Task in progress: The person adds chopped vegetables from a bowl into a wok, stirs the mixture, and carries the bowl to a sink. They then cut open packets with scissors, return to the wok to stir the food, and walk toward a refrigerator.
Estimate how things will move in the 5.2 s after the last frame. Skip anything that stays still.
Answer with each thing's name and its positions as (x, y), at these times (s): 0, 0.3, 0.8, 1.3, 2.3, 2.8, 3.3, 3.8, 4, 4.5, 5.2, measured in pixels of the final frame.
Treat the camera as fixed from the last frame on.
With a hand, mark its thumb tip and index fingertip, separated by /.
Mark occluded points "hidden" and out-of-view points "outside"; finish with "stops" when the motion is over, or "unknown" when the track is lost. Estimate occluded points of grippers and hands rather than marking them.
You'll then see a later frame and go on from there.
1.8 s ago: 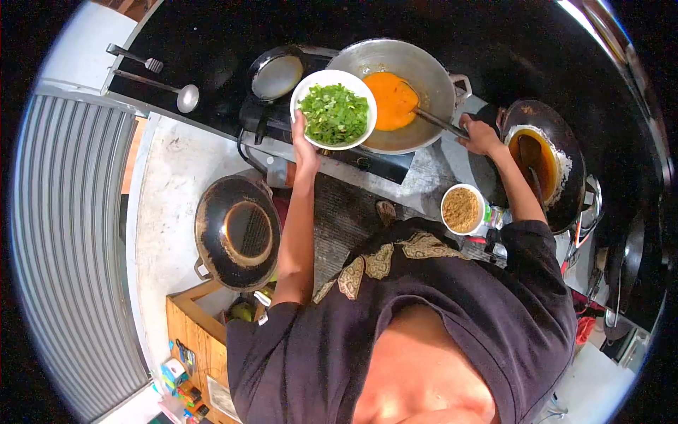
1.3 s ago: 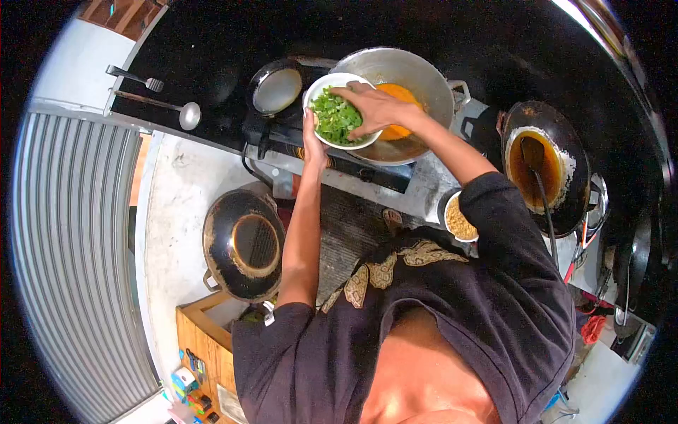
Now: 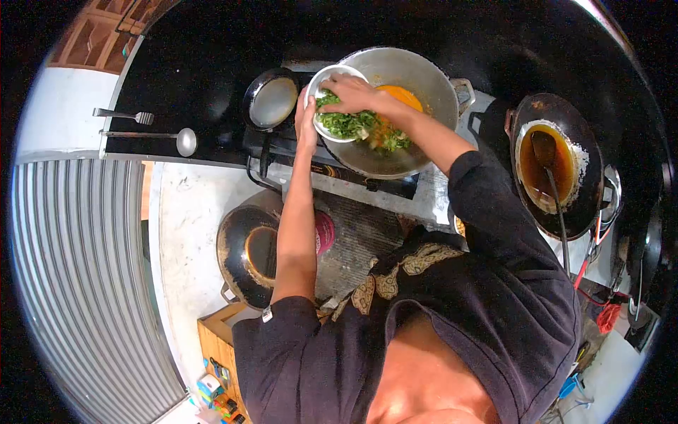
white bowl: (337, 103) (334, 98) (334, 92) (336, 88) (339, 88) (341, 91) (320, 98) (315, 189) (331, 233) (317, 260) (321, 298)
chopped green vegetables: (352, 122) (367, 114) (380, 132) (391, 135) (389, 134) (389, 134) (389, 134) (389, 134) (389, 134) (389, 134) (357, 176)
long metal spatula: hidden hidden hidden hidden hidden hidden hidden hidden (438, 138) (429, 132) (410, 186)
left hand: (310, 97)/(310, 88) (309, 92)/(306, 84) (313, 82)/(308, 73) (321, 78)/(308, 65) (333, 82)/(314, 62) (332, 84)/(314, 65) (297, 93)/(286, 81) (276, 211)/(289, 190) (296, 252)/(309, 232) (288, 281)/(296, 261) (292, 309)/(301, 292)
right hand: (327, 110)/(323, 89) (338, 127)/(336, 121) (337, 114)/(340, 110) (343, 103)/(343, 100) (336, 97)/(338, 90) (340, 102)/(341, 95) (392, 117)/(391, 110) (413, 114)/(411, 107) (442, 117)/(448, 108) (445, 137)/(452, 142) (465, 195)/(467, 182)

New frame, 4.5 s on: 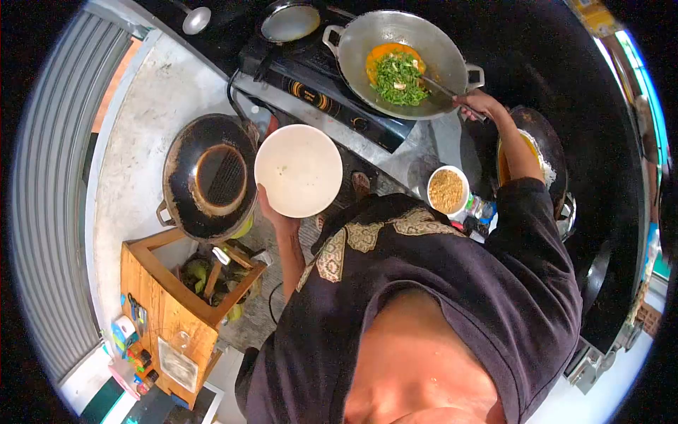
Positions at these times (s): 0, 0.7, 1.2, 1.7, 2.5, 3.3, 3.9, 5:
white bowl: (299, 171) (288, 219) (285, 212) (299, 189) (293, 190) (314, 168) (323, 159) (323, 161)
chopped green vegetables: (399, 79) (381, 90) (393, 72) (384, 84) (397, 71) (392, 65) (397, 62) (399, 69)
long metal spatula: (442, 90) (429, 113) (439, 66) (443, 102) (438, 63) (442, 87) (443, 73) (430, 55)
left hand: (258, 186)/(272, 167) (249, 227)/(263, 209) (244, 222)/(261, 206) (256, 195)/(274, 179) (250, 197)/(268, 182) (269, 173)/(287, 160) (279, 165)/(295, 152) (280, 171)/(295, 156)
right hand: (454, 99)/(456, 107) (477, 136)/(480, 126) (461, 95)/(466, 92) (490, 136)/(493, 134) (459, 95)/(466, 96) (485, 117)/(486, 108) (484, 102)/(484, 100) (464, 74)/(461, 64)

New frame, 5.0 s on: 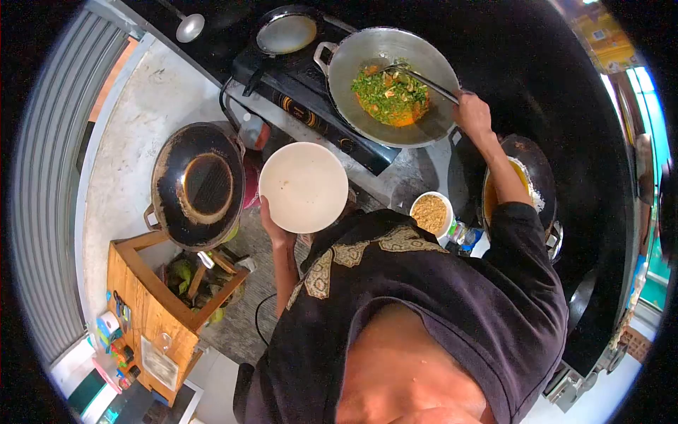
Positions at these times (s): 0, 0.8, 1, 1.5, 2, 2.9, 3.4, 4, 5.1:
long metal spatula: (424, 81) (420, 110) (428, 94) (425, 97) (414, 100) (466, 114) (403, 104) (413, 117) (438, 105)
right hand: (457, 102)/(456, 92) (454, 145)/(454, 132) (453, 131)/(455, 121) (449, 129)/(453, 122) (439, 131)/(444, 125) (492, 113)/(500, 117) (416, 128)/(421, 132) (429, 137)/(433, 138) (471, 122)/(466, 115)

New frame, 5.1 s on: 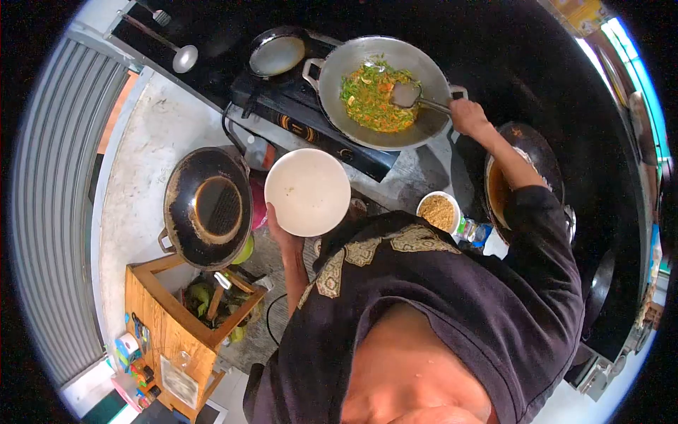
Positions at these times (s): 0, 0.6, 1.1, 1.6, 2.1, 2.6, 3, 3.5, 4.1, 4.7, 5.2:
white bowl: (307, 192) (302, 194) (262, 280) (276, 402) outside outside outside outside outside (511, 423) (491, 416)
long metal spatula: (426, 103) (415, 100) (416, 117) hidden hidden hidden hidden hidden hidden hidden hidden
left hand: (267, 205)/(282, 189) (267, 210)/(280, 195) (247, 279)/(259, 257) (274, 405)/(269, 387) outside (447, 423)/(439, 423) (494, 417)/(491, 415) (510, 421)/(507, 418) (519, 423)/(517, 419) (515, 418)/(512, 414) (499, 396)/(496, 392)
right hand: (460, 114)/(454, 108) (453, 110)/(455, 103) (438, 132)/(435, 117) (303, 201)/(300, 186) (272, 331)/(267, 325) (308, 394)/(304, 392) (380, 407)/(376, 407) (452, 423)/(448, 421) outside outside/(501, 423) (485, 417)/(483, 418)

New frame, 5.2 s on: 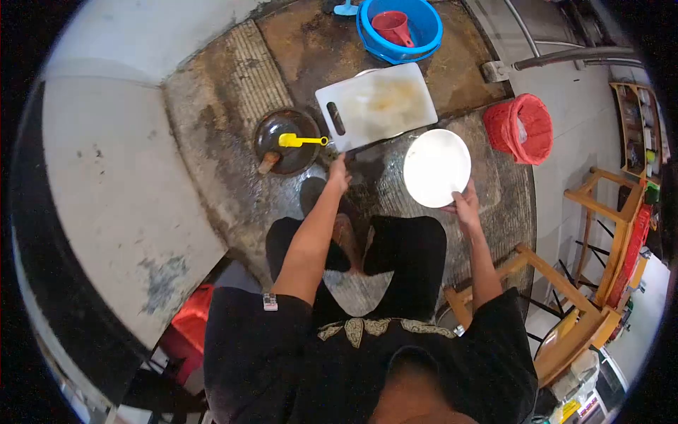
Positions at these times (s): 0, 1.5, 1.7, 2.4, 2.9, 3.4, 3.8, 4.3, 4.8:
white bowl: (436, 167) (382, 120) (405, 128) hidden hidden hidden hidden hidden hidden
red seasoning packet: (527, 405) (527, 405) (527, 405) (527, 405) (527, 405) (527, 405) (527, 405) (530, 403) outside
left hand: (343, 149)/(342, 158) (341, 117)/(343, 118) (340, 132)/(341, 132) (319, 278)/(318, 255) (484, 389)/(486, 377) outside outside unknown
right hand: (455, 191)/(461, 173) (395, 115)/(399, 114) (410, 171)/(409, 166) (447, 387)/(444, 378) unknown

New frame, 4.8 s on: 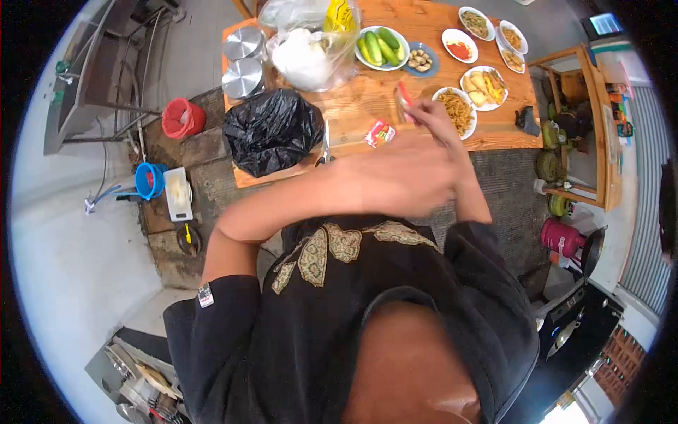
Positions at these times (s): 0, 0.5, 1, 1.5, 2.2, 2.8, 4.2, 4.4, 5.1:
red seasoning packet: (405, 100) (355, 180) (280, 160) (304, 135) (322, 133) (335, 137) (278, 147) (302, 155) (473, 308)
black-handled scissors: (326, 148) (326, 148) (326, 159) (337, 151) (358, 146) (358, 158) (349, 131) (346, 126) (385, 171)
left hand: (442, 198)/(448, 179) (355, 193)/(365, 176) (279, 160)/(284, 150) (309, 135)/(315, 130) (324, 131)/(327, 129) (338, 139)/(343, 135) (278, 145)/(286, 139) (306, 162)/(314, 153) (432, 264)/(447, 251)
right hand: (407, 111)/(407, 113) (359, 194)/(366, 194) (328, 163)/(342, 162) (340, 163)/(352, 158) (357, 162)/(370, 157) (347, 170)/(362, 170) (344, 144)/(356, 149) (347, 138)/(353, 142) (470, 320)/(470, 320)

